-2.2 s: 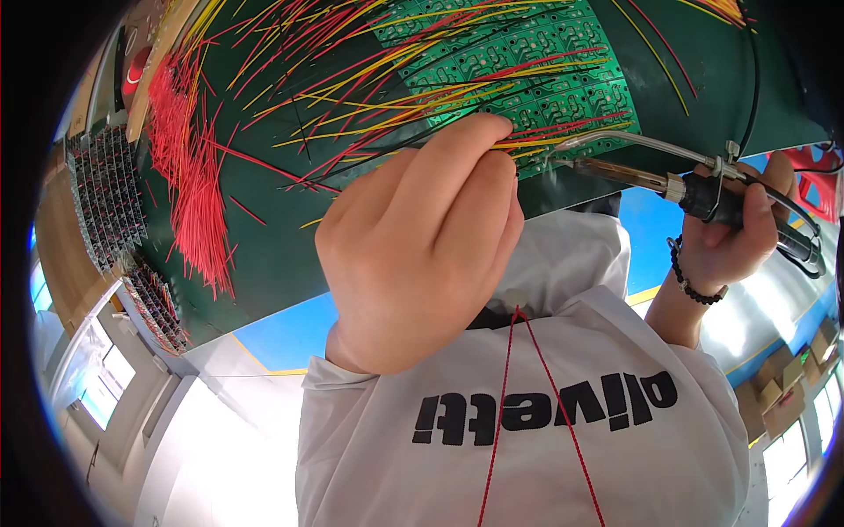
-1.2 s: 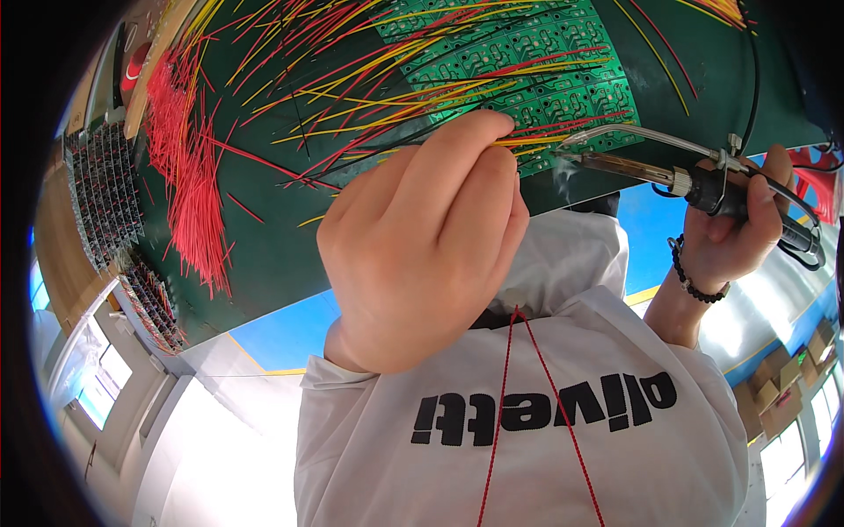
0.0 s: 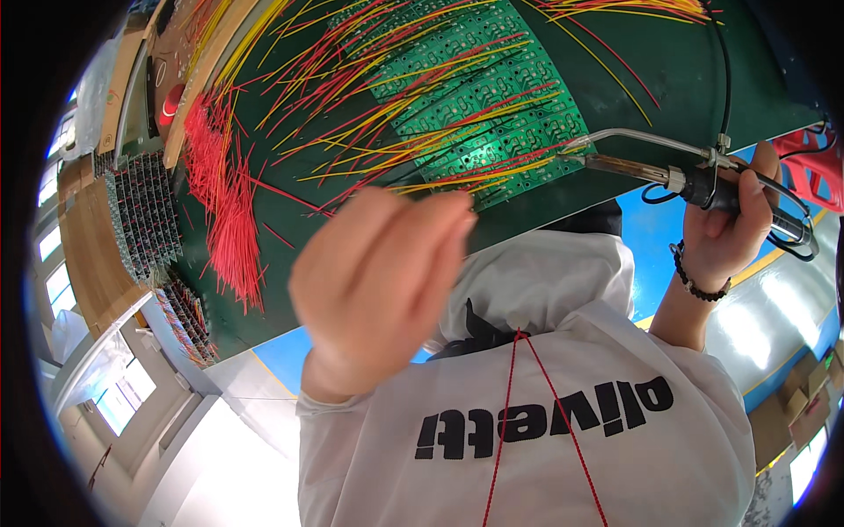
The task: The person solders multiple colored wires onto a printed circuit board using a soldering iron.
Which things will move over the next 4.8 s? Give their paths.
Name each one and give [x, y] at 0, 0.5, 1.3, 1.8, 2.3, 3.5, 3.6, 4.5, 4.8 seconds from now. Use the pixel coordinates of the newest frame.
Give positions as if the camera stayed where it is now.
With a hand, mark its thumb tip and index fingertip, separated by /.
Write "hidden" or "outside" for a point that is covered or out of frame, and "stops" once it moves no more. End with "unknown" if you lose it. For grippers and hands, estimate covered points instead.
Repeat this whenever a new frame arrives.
soldering iron with solder feed tube: [694, 184] [724, 161] [683, 196] [680, 196] [698, 197] [710, 106] [717, 111] [721, 182] [717, 184]
thin black wire: hidden [524, 185] [532, 189] [535, 190] hidden [431, 225] stops
left hand: [444, 211]/[444, 191] [491, 189]/[499, 182] [489, 191]/[498, 182] [490, 193]/[499, 185] [489, 193]/[497, 186] outside outside [509, 181]/[516, 179] [498, 178]/[510, 175]
right hand: [738, 172]/[734, 177] [770, 157]/[759, 181] [733, 172]/[717, 186] [729, 179]/[731, 182] [755, 174]/[740, 137] [761, 112]/[763, 139] [762, 113]/[763, 141] [782, 170]/[760, 141] [775, 166]/[749, 128]

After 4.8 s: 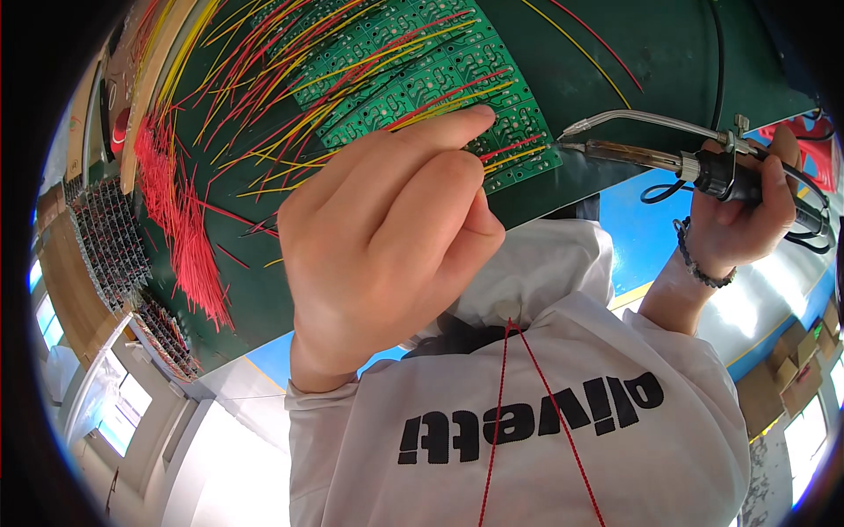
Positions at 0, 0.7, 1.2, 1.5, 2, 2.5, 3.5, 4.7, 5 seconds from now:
soldering iron with solder feed tube: [705, 171] [695, 175] [696, 176] [693, 176] [700, 168] [736, 89] [723, 77] stops
thin black wire: [508, 183] [511, 178] [510, 178] [510, 179] [507, 170] [385, 245] stops
small bunch of short red wires: hidden hidden hidden hidden hidden hidden hidden [139, 171] [117, 184]
left hand: [446, 179]/[457, 177] [441, 183]/[449, 185] [441, 184]/[451, 182] [439, 185]/[449, 183] [435, 181]/[445, 180] [214, 151]/[205, 134] [176, 45]/[173, 37] [140, 166]/[136, 163] [116, 179]/[114, 168]
right hand: [774, 156]/[744, 112] [757, 161]/[757, 123] [757, 156]/[748, 131] [761, 158]/[750, 125] [768, 151]/[753, 104] [789, 112]/[777, 134] [768, 84]/[767, 115] [775, 87]/[774, 121] [776, 86]/[773, 118]

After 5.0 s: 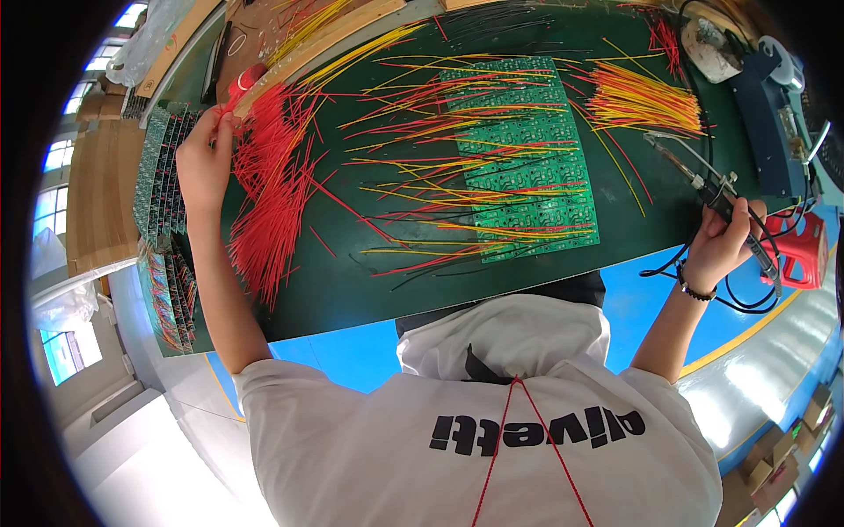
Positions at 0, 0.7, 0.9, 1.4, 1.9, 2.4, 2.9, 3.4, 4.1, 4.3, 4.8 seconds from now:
soldering iron with solder feed tube: [709, 192] [709, 194] [709, 195] [709, 191] [709, 192] [715, 183] [653, 171] [643, 146] [637, 156] [623, 153] [621, 151]
small bunch of short red wires: [224, 121] [225, 118] [226, 117] [230, 112] [229, 118] [281, 97] [416, 143] [428, 167] [439, 160] stops
left hand: [227, 116]/[228, 107] [215, 123]/[224, 110] [215, 127]/[224, 113] [226, 120]/[231, 109] [234, 122]/[239, 107] [295, 97]/[315, 95] [452, 136]/[452, 129] [461, 137]/[468, 123] [471, 139]/[478, 118] stops
right hand: [741, 195]/[737, 219] [741, 196]/[737, 220] [741, 197]/[734, 221] [741, 194]/[737, 219] [743, 194]/[735, 218] [750, 188]/[742, 213] [700, 162]/[702, 188] [679, 130]/[690, 156] [673, 134]/[686, 160] [659, 130]/[673, 156] [656, 129]/[669, 151]

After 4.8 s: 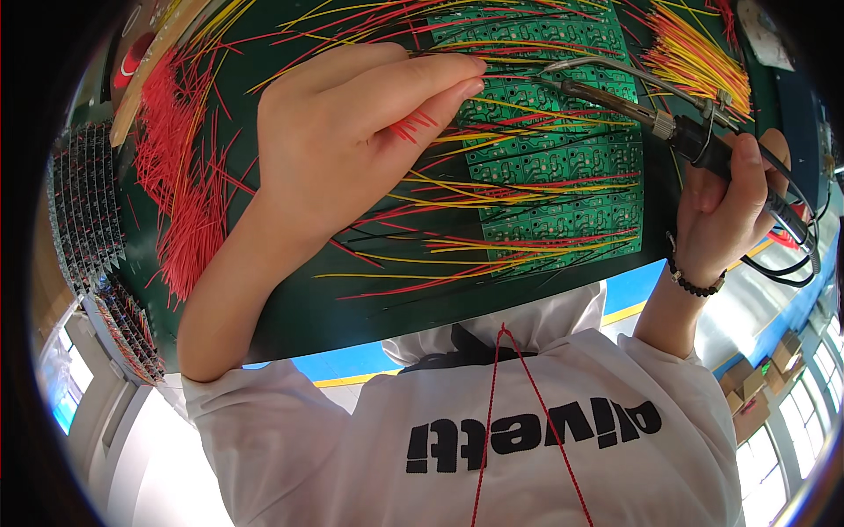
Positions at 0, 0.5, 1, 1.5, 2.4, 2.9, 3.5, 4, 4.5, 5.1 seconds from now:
soldering iron with solder feed tube: [684, 134] [683, 133] [694, 137] [708, 134] [700, 134] [699, 138] [691, 138] [688, 136] [703, 142] [713, 154]
small bunch of short red wires: [411, 126] [408, 128] [404, 115] [315, 54] [438, 60] [493, 119] [498, 133] [508, 126] stops
left hand: [460, 90]/[480, 61] [458, 91]/[478, 63] [456, 87]/[480, 52] [363, 46]/[370, 10] [488, 42]/[499, 29] [541, 91]/[515, 80] [523, 91]/[527, 77] [527, 93]/[535, 80] [524, 89]/[527, 77] [523, 86]/[529, 71]
right hand: [743, 131]/[746, 159] [739, 126]/[743, 159] [751, 133]/[749, 171] [764, 146]/[754, 169] [755, 152]/[746, 156] [753, 149]/[748, 172] [745, 143]/[742, 169] [742, 142]/[742, 164] [759, 155]/[755, 184] [766, 166]/[761, 181]

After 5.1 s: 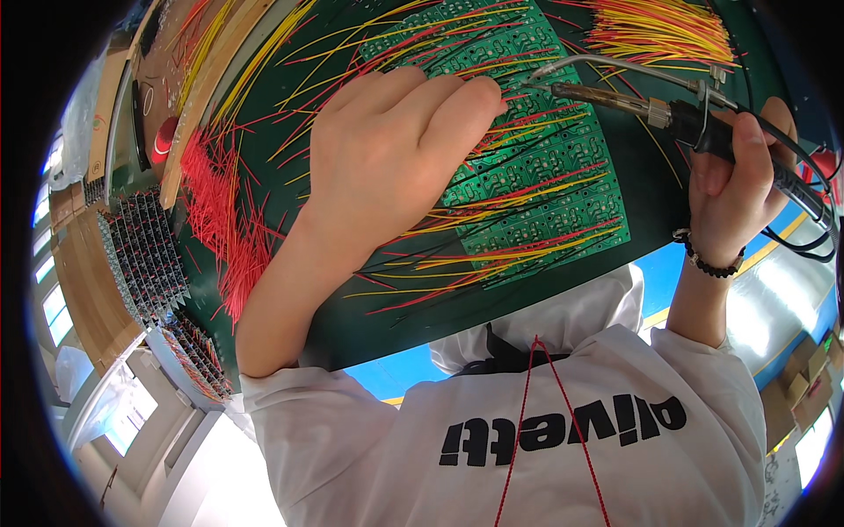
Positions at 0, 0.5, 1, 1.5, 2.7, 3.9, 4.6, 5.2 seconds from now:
soldering iron with solder feed tube: [682, 120] [664, 114] [660, 114] [688, 110] [680, 107] [684, 109] [669, 113] [669, 110]
small bunch of short red wires: [477, 149] [476, 152] [474, 151] [465, 148] [395, 136] [437, 146] [451, 163] [442, 156]
short red wire: [514, 97] [512, 99] [511, 97] [509, 93] [465, 106] [507, 85] [498, 90] [496, 89]
left hand: [481, 110]/[475, 98] [479, 115]/[476, 102] [479, 109]/[473, 99] [477, 100]/[472, 86] [443, 120]/[442, 106] [474, 93]/[473, 81] [461, 95]/[471, 94] [460, 99]/[460, 95]
right hand: [742, 114]/[745, 134] [725, 97]/[741, 142] [719, 97]/[734, 137] [749, 104]/[756, 138] [746, 104]/[750, 146] [746, 101]/[752, 139] [729, 93]/[743, 137] [727, 91]/[744, 137]

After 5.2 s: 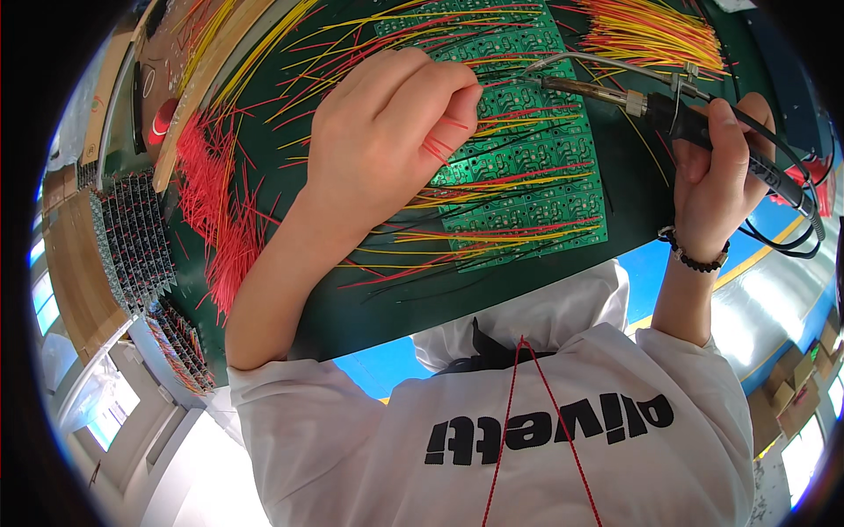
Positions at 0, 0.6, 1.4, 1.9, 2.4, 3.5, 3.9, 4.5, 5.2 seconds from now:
soldering iron with solder feed tube: [658, 111] [657, 112] [666, 111] [668, 111] [671, 105] [688, 114] stops
small bunch of short red wires: [439, 145] [437, 142] [438, 141] [427, 128] [339, 48] [434, 49] [455, 46] [475, 105] [464, 106]
short red wire: hidden hidden hidden hidden hidden hidden [513, 29] [522, 80] [542, 72]
left hand: [460, 92]/[461, 87] [458, 82]/[456, 77] [458, 92]/[459, 88] [457, 88]/[455, 84] [367, 19]/[390, 30] [483, 42]/[493, 39] [482, 44]/[488, 36] [493, 92]/[493, 78] [513, 80]/[513, 62]
right hand: [714, 94]/[729, 137] [715, 100]/[730, 143] [726, 101]/[730, 138] [728, 101]/[735, 143] [728, 96]/[739, 134] [740, 107]/[748, 139] [745, 113]/[748, 142] unknown

